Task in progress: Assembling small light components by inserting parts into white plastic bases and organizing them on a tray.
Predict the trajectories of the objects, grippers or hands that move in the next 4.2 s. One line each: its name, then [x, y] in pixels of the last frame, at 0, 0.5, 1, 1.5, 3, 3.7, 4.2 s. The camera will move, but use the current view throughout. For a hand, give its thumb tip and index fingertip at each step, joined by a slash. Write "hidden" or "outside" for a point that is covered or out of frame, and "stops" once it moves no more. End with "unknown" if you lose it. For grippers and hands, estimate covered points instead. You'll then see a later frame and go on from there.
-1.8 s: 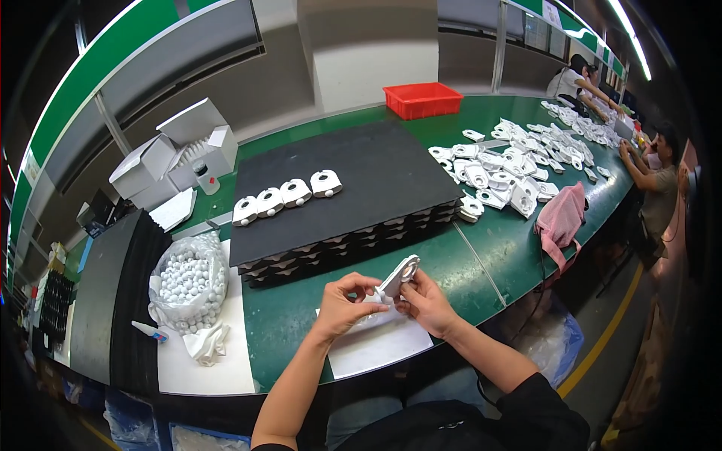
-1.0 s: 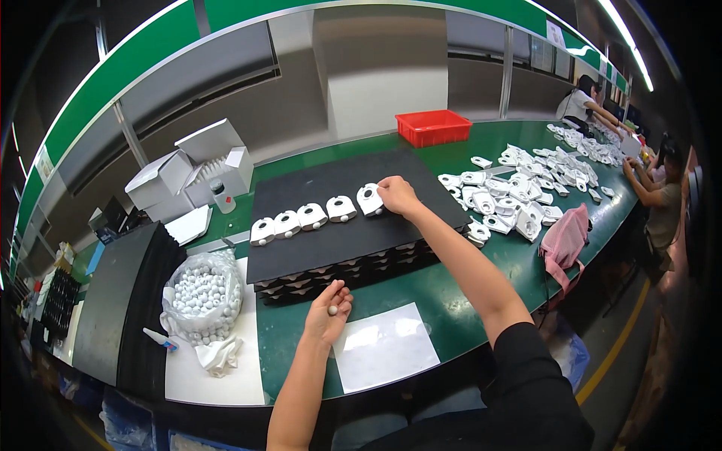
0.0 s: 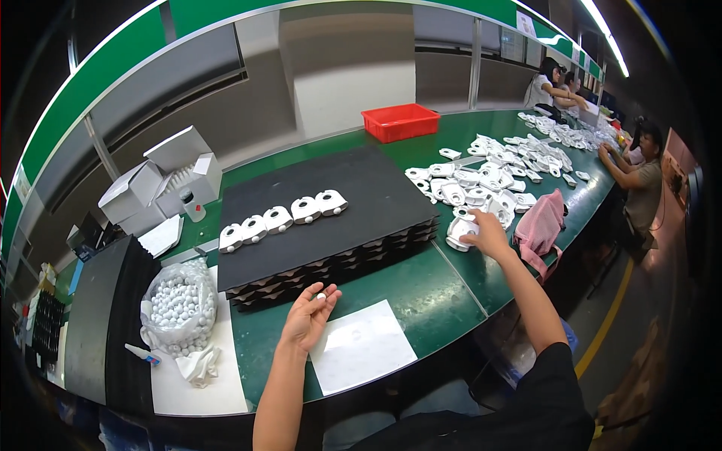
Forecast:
white plastic base: [466, 220] [452, 263] [372, 310] [360, 325] [386, 293] [379, 293] [360, 211]
small white ball: [320, 297] [318, 292] [324, 288] [325, 286] [360, 309] [367, 315] hidden
left hand: [324, 299]/[323, 287] [310, 287]/[323, 291] [322, 294]/[324, 282] [320, 288]/[329, 285] [361, 317]/[359, 304] [367, 321]/[361, 316] [335, 291]/[342, 290]
right hand: [464, 239]/[470, 223] [467, 262]/[467, 257] [391, 316]/[389, 292] [376, 324]/[373, 318] [391, 298]/[385, 291] [389, 300]/[382, 293] [379, 209]/[378, 200]

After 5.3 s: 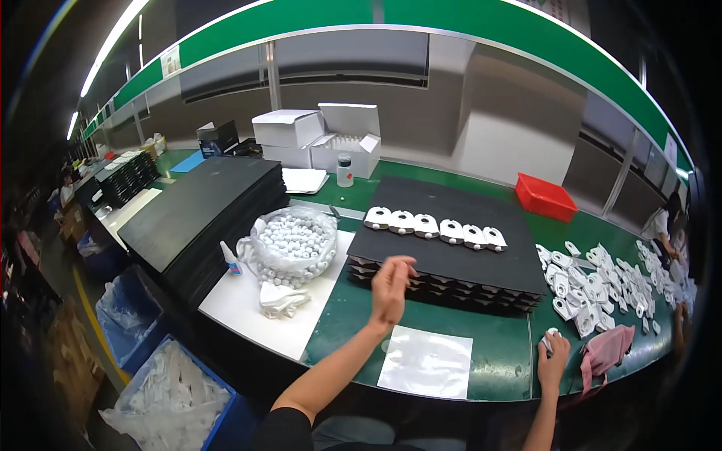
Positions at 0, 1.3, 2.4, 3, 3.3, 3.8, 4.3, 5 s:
white plastic base: [551, 339] [557, 333] [551, 336] [451, 345] [462, 344] [467, 341] [466, 345] [462, 333]
handful of small white balls: hidden [300, 211] [434, 309] [431, 309] [435, 307] [431, 310] [430, 307] [420, 311]
left hand: [404, 264]/[413, 263] [299, 197]/[301, 196] [449, 291]/[453, 289] [446, 287]/[447, 293] [450, 296]/[448, 291] [447, 288]/[447, 291] [448, 294]/[445, 290] [433, 289]/[440, 293]
right hand: [543, 348]/[551, 334] [564, 337]/[565, 334] [560, 338]/[561, 332] [468, 341]/[466, 336] [469, 342]/[472, 335] [476, 343]/[475, 333] [474, 345]/[472, 334] [467, 344]/[467, 338]

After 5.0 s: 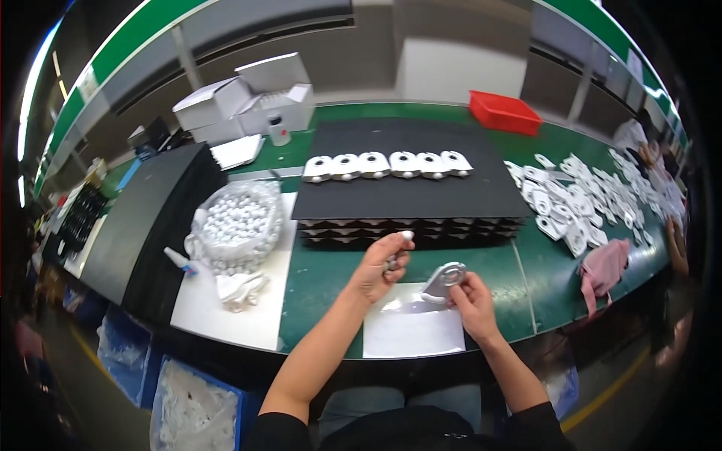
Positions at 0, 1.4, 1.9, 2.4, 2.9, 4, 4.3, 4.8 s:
white plastic base: [443, 282] [468, 272] [468, 271] [467, 270] [452, 245] [484, 167] stops
white plastic base: hidden hidden hidden hidden hidden [579, 229] [572, 239] [503, 274]
handful of small white balls: [391, 263] [412, 264] [415, 274] [414, 276] [410, 267] [398, 264] [396, 266] [397, 270]
left hand: [400, 236]/[409, 238] [430, 269]/[433, 257] [437, 283]/[441, 270] [440, 285]/[443, 274] [432, 277]/[435, 264] [399, 237]/[411, 249] [404, 242]/[413, 242] [410, 253]/[413, 242]
right hand: [454, 289]/[452, 281] [469, 277]/[465, 270] [469, 275]/[466, 268] [470, 276]/[467, 267] [469, 247]/[466, 238] [577, 230]/[578, 220] [571, 254]/[581, 243] [502, 285]/[508, 274]

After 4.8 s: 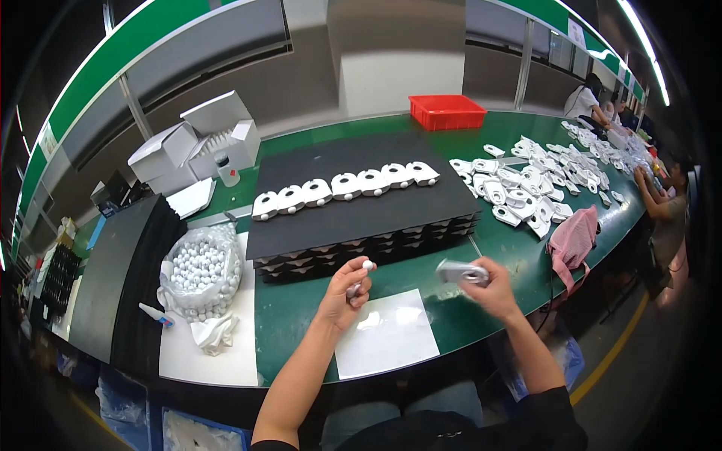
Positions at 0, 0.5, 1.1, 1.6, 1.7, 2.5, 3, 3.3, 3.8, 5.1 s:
white plastic base: [463, 273] [387, 309] [384, 319] [424, 279] [425, 280] [413, 294] [399, 240] [449, 155] [440, 171] [443, 170]
handful of small white balls: [353, 291] [352, 292] [353, 294] [368, 288] [369, 290] [372, 302] [358, 290] [355, 286] stops
left hand: [362, 273]/[364, 261] [363, 268]/[367, 262] [364, 268]/[371, 255] [386, 286]/[385, 278] [391, 290]/[389, 282] [396, 329]/[381, 311] [379, 293]/[374, 281] [345, 256]/[367, 274] [350, 257]/[365, 275] [356, 260]/[363, 278]
right hand: [463, 283]/[467, 272] [401, 313]/[400, 308] [400, 319]/[397, 308] [425, 286]/[420, 277] [425, 286]/[420, 277] [415, 298]/[409, 292] [415, 242]/[414, 230] [457, 156]/[462, 150] [452, 167]/[452, 170] [275, 195]/[277, 174]

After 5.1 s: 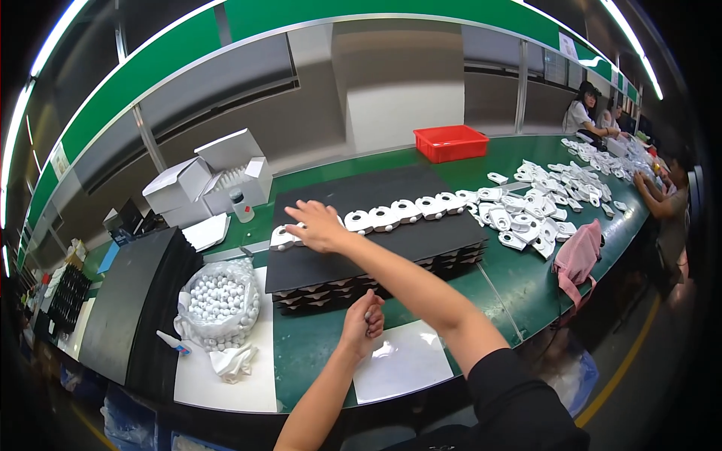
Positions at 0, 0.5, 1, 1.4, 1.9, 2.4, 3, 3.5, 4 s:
white plastic base: hidden hidden hidden hidden [526, 244] [447, 308] [406, 339] [400, 345] [439, 308]
left hand: [372, 291]/[378, 308] [370, 292]/[379, 305] [365, 295]/[372, 297] [370, 303]/[375, 293] [363, 290]/[376, 300] [374, 297]/[376, 289] [375, 296]/[381, 292] [378, 297]/[386, 288] [401, 310]/[406, 299]
right hand: [292, 231]/[293, 210] [365, 232]/[369, 213] [428, 206]/[439, 193] [445, 199]/[452, 190] [529, 247]/[539, 229] [458, 309]/[455, 306] [419, 339]/[418, 334] [416, 344]/[414, 337] [439, 314]/[432, 308]

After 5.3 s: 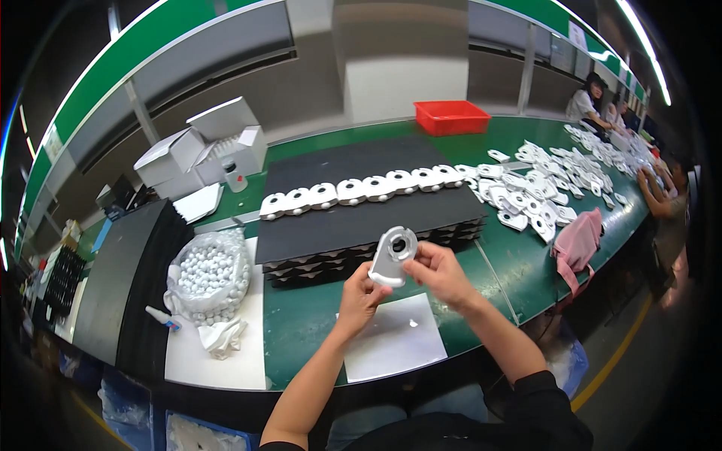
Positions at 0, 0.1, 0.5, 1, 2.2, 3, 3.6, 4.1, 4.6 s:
white plastic base: [391, 256] [362, 240] [282, 239] [275, 240] stops
handful of small white balls: hidden hidden [363, 293] [364, 296] [314, 269] [319, 267] [341, 285] [366, 268] [369, 267]
left hand: [395, 288]/[386, 268] [385, 278]/[382, 265] [368, 268]/[375, 272] [378, 277]/[381, 265] [306, 250]/[322, 263] [309, 247]/[323, 263] [342, 267]/[346, 271] [363, 250]/[375, 261] [372, 257]/[375, 249]
right hand: [404, 266]/[399, 258] [379, 246]/[374, 234] [288, 231]/[293, 223] [324, 229]/[320, 219] [475, 218]/[479, 204] [478, 217]/[480, 204] [511, 237]/[518, 231] unknown

